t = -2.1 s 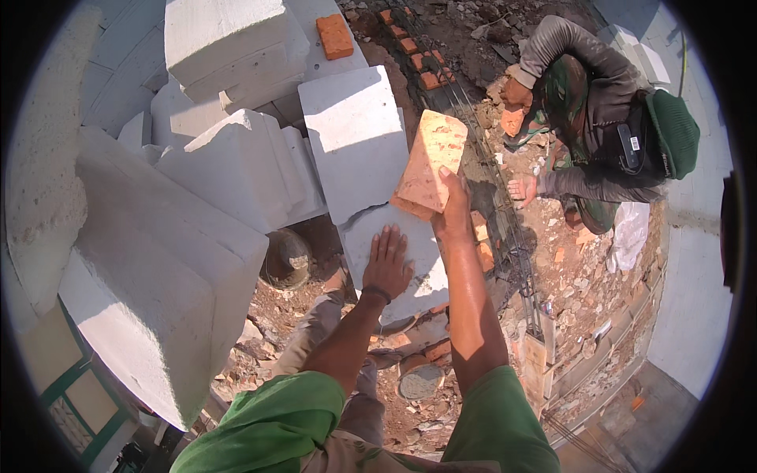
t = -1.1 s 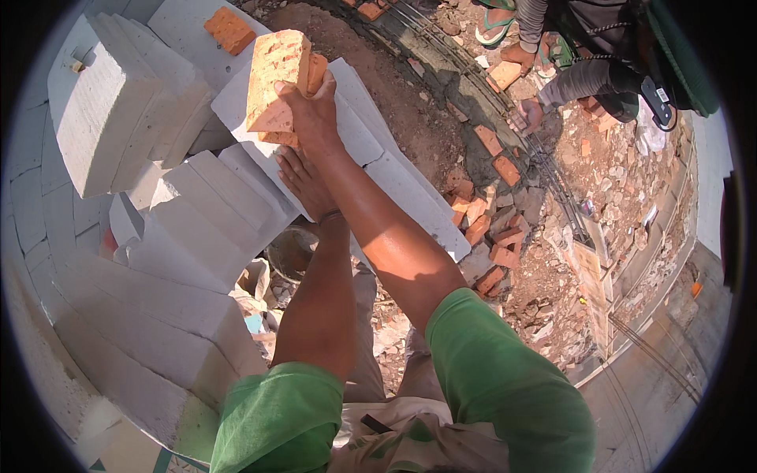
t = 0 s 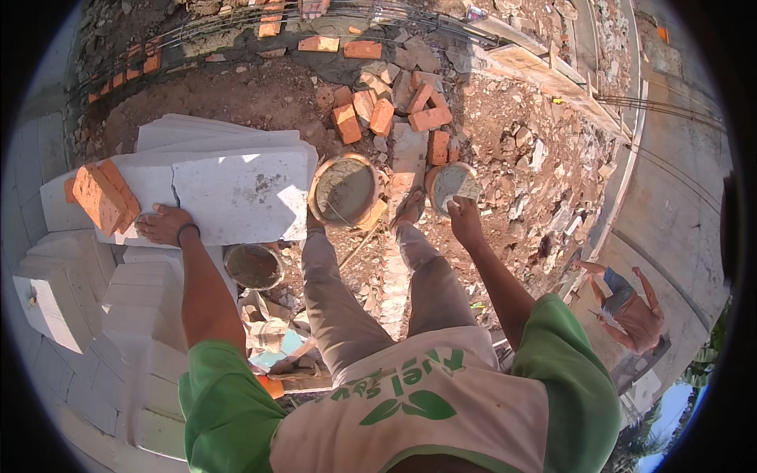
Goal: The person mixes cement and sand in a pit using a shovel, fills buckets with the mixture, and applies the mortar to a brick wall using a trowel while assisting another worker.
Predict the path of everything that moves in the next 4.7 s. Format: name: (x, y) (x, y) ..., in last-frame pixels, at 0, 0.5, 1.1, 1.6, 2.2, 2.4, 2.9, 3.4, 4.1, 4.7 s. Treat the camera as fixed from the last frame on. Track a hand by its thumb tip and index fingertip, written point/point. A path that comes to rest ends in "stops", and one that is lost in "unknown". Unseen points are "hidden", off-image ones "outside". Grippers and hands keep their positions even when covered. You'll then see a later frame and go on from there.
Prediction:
left hand: (157, 202)/(141, 216) (250, 202)/(228, 202) (288, 195)/(259, 212) (284, 187)/(255, 211) (437, 113)/(422, 132) (448, 63)/(430, 71) (401, 69)/(389, 77) (408, 65)/(398, 73) (396, 74)/(386, 82) (420, 113)/(412, 119)
right hand: (450, 206)/(454, 198) (531, 257)/(527, 256) (588, 185)/(583, 181) (623, 127)/(619, 125) (410, 5)/(408, 6) (393, 21)/(392, 14) (399, 10)/(398, 9) (407, 9)/(404, 10) (460, 45)/(453, 42) (518, 61)/(517, 64)

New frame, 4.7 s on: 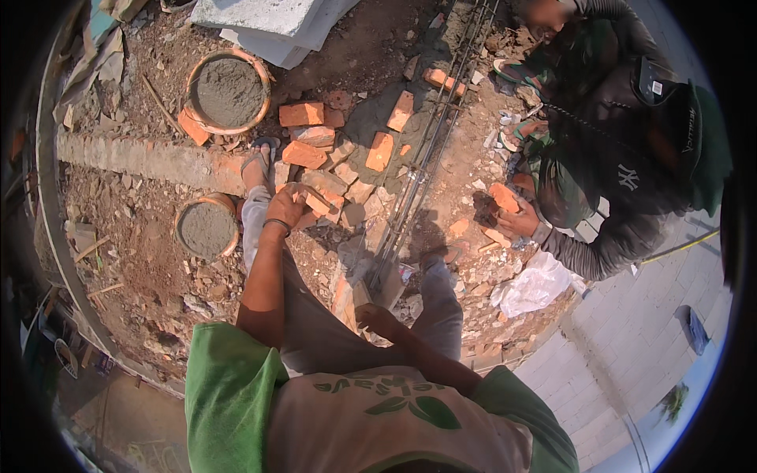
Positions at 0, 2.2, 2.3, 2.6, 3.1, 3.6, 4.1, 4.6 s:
right hand: (363, 315)/(358, 313) (216, 115)/(219, 121) (195, 117)/(199, 120) (150, 57)/(162, 50) (83, 212)/(84, 208) (62, 178)/(75, 171) (55, 204)/(56, 201) (53, 232)/(59, 225)

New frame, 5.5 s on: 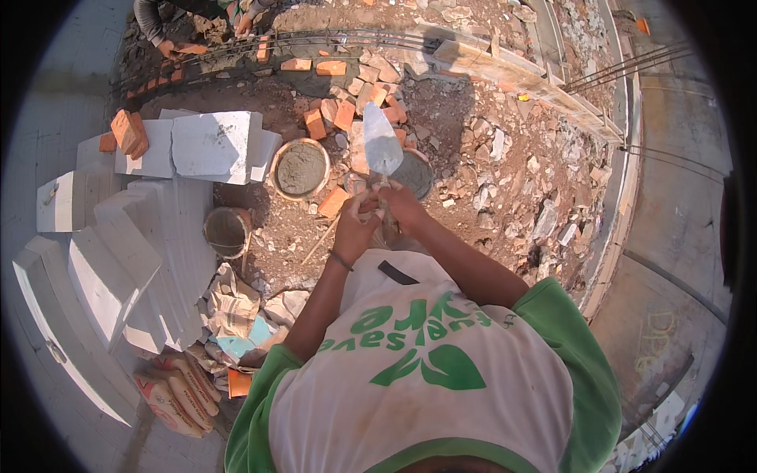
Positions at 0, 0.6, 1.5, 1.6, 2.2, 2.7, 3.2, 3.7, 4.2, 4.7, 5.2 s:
steel trowel with wooden handle: (382, 156) (352, 75) (439, 119) (437, 123) (426, 129) (403, 121) (407, 121) (427, 79) (445, 47) (503, 32) outside
orange mortar bucket with wire handle: (410, 175) (410, 175) (410, 175) (410, 175) (397, 163) (376, 147) (378, 144) (389, 115) (446, 37) (467, 17) (464, 3)
left hand: (381, 213)/(372, 196) (402, 179)/(404, 188) (422, 223)/(423, 229) (423, 222)/(425, 227) (395, 177)/(403, 177) (377, 156)/(385, 158) (380, 151)/(389, 153) (385, 121)/(394, 125) (459, 29)/(467, 48) (478, 4)/(484, 25) outside
right hand: (375, 192)/(369, 194) (362, 83)/(367, 87) (450, 136)/(450, 137) (450, 140)/(450, 141) (447, 142)/(447, 139) (425, 130)/(424, 125) (427, 138)/(429, 130) (456, 90)/(454, 87) (456, 70)/(453, 71) (512, 53)/(512, 54) outside

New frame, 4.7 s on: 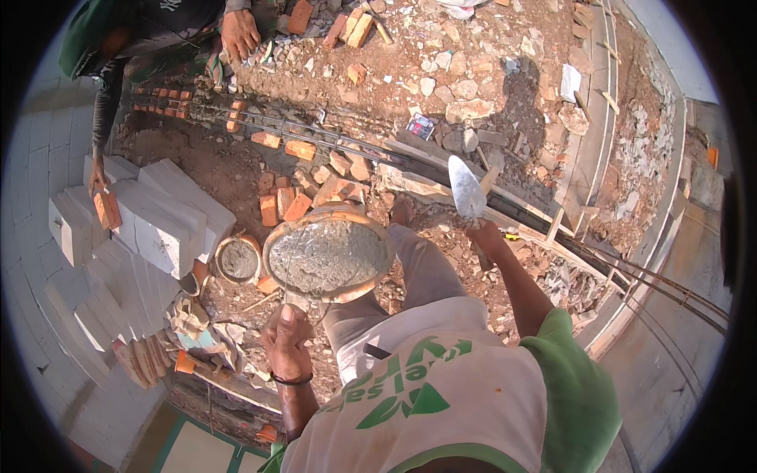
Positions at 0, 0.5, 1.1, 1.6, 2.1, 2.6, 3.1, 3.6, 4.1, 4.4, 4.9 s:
steel trowel with wooden handle: (468, 199) (417, 92) (443, 26) hidden hidden hidden hidden hidden (425, 30) (441, 41) (376, 78)
orange mortar bucket with wire handle: (328, 254) (287, 272) (368, 129) (439, 86) (354, 85) (392, 66) (390, 88) (379, 88) (367, 134) (355, 223) (355, 252)
left hand: (276, 311)/(299, 318) (243, 315)/(269, 301) (378, 105)/(383, 125) (408, 64)/(401, 65) (332, 96)/(329, 102) (361, 76)/(349, 79) (356, 133)/(359, 133) (346, 128)/(345, 129) (349, 155)/(354, 159) (341, 268)/(344, 268) (349, 296)/(352, 291)
right hand: (467, 231)/(468, 230) (397, 119)/(402, 114) (431, 58)/(440, 49) (426, 70)/(428, 73) (350, 74)/(352, 72) (381, 52)/(383, 51) (377, 77)/(378, 76) (375, 83)/(376, 82) (426, 38)/(429, 35) (460, 54)/(465, 44) (399, 80)/(397, 76)

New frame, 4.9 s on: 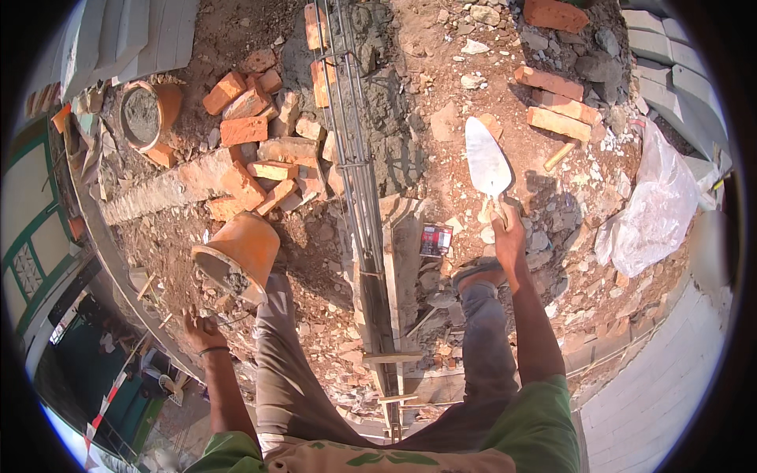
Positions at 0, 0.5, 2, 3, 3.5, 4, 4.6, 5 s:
steel trowel with wooden handle: (490, 171) (397, 131) (405, 169) (378, 173) (370, 146) (331, 196) (332, 230) (348, 221)
orange mortar bucket with wire handle: (237, 257) (248, 203) (249, 205) (256, 206) (257, 201) (237, 213) (215, 223) (233, 218)
left hand: (185, 312)/(193, 305) (203, 272)/(214, 263) (218, 255)/(229, 248) (219, 258)/(228, 251) (221, 251)/(233, 246) (203, 259)/(215, 255) (199, 268)/(210, 274) (205, 266)/(219, 269)
right hand: (497, 216)/(502, 204) (399, 132)/(409, 136) (426, 182)/(423, 165) (414, 191)/(419, 182) (399, 171)/(405, 161) (327, 232)/(342, 228) (328, 241)/(323, 249) (371, 239)/(377, 247)

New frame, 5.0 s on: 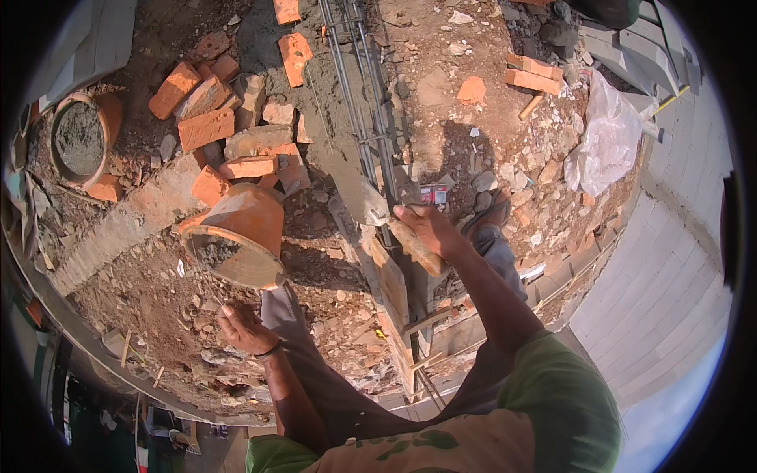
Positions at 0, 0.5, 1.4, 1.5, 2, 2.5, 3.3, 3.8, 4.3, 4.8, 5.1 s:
steel trowel with wooden handle: (367, 201) (388, 87) (446, 166) (442, 175) (252, 289) (169, 201) (114, 242) (116, 349) (191, 305) (219, 243) (299, 91)
orange mortar bucket with wire handle: (237, 236) (258, 228) (270, 254) (246, 271) (149, 338) (119, 331) (149, 348) (98, 448) (141, 327) (134, 274) (155, 293)
left hand: (224, 307)/(240, 304) (240, 315)/(247, 310) (247, 324)/(259, 318) (231, 342)/(240, 336) (158, 346)/(160, 334) (144, 372)/(143, 355) (141, 374)/(127, 366) unknown
right hand: (401, 212)/(401, 219) (400, 108)/(399, 113) (465, 194)/(465, 197) (463, 213)/(464, 214) (293, 338)/(300, 325) (181, 279)/(184, 247) (210, 349)/(194, 286) (163, 384)/(178, 363) (228, 331)/(227, 319) (251, 275)/(246, 280) (308, 97)/(296, 106)

